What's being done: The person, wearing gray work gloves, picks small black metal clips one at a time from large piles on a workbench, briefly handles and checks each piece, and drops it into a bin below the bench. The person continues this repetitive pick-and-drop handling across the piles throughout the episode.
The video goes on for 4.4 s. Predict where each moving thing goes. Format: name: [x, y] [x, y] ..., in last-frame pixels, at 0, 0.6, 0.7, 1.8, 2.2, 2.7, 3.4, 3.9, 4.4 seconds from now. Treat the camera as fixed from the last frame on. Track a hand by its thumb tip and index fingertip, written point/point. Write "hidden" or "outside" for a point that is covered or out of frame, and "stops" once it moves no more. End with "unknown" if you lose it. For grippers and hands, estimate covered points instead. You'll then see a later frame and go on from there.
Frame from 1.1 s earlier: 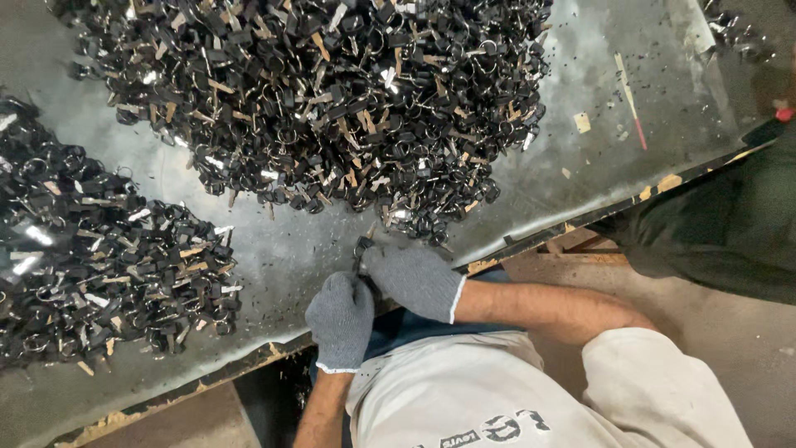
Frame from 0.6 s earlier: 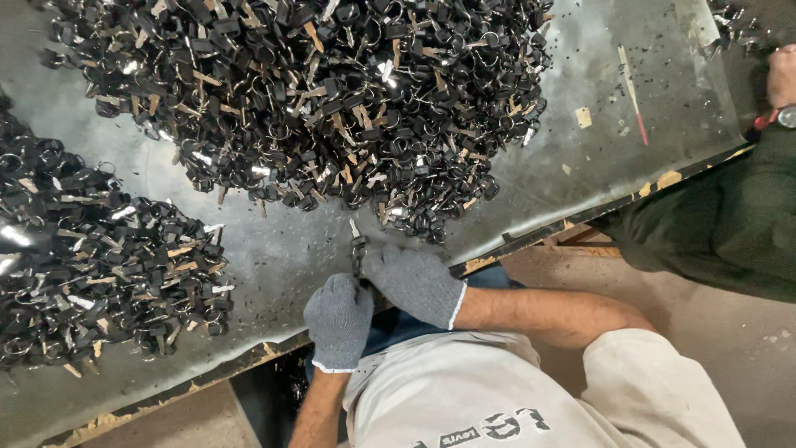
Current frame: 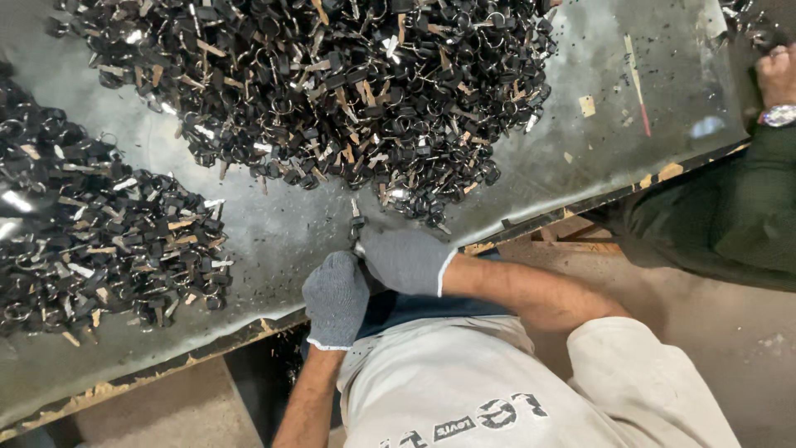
black-headed keys on a ring: [357, 224] [361, 225] [360, 226] [359, 223] [360, 224] [356, 218] [356, 243] [360, 236] [268, 264]
small metal trimming blade: [359, 250] [374, 249] [375, 238] [368, 232] [374, 226] hidden hidden hidden [379, 239]
left hand: [355, 263]/[353, 265] [361, 263]/[354, 266] [363, 263]/[354, 265] [350, 248]/[346, 231] [350, 254]/[345, 237] [350, 255]/[350, 228] [356, 261]/[348, 263] [360, 259]/[354, 262] [268, 250]/[259, 250]
right hand: [372, 262]/[375, 247] [375, 264]/[374, 235] [375, 256]/[368, 204] [371, 249]/[379, 231] [372, 242]/[382, 227] [374, 243]/[381, 225] [382, 247]/[391, 237] [380, 239]/[381, 223] [381, 254]/[377, 213]

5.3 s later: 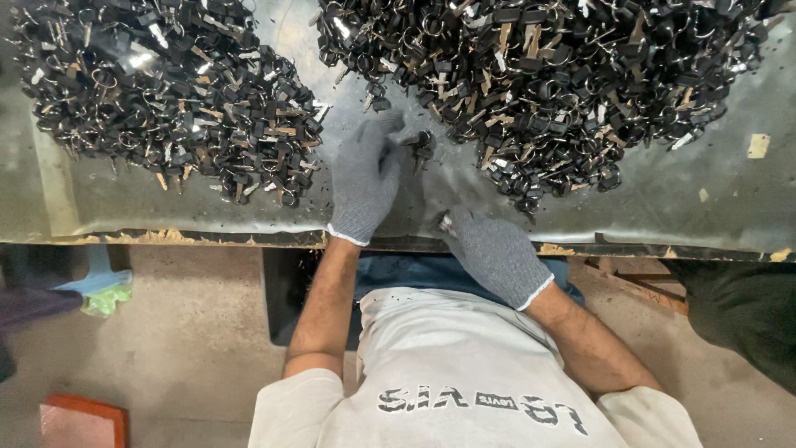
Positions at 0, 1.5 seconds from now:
black-headed keys on a ring: [420, 146] [447, 171]
small metal trimming blade: [445, 223] [448, 186]
left hand: [406, 151]/[406, 118] [431, 206]/[434, 189]
right hand: [446, 240]/[453, 223] [458, 201]/[472, 186]

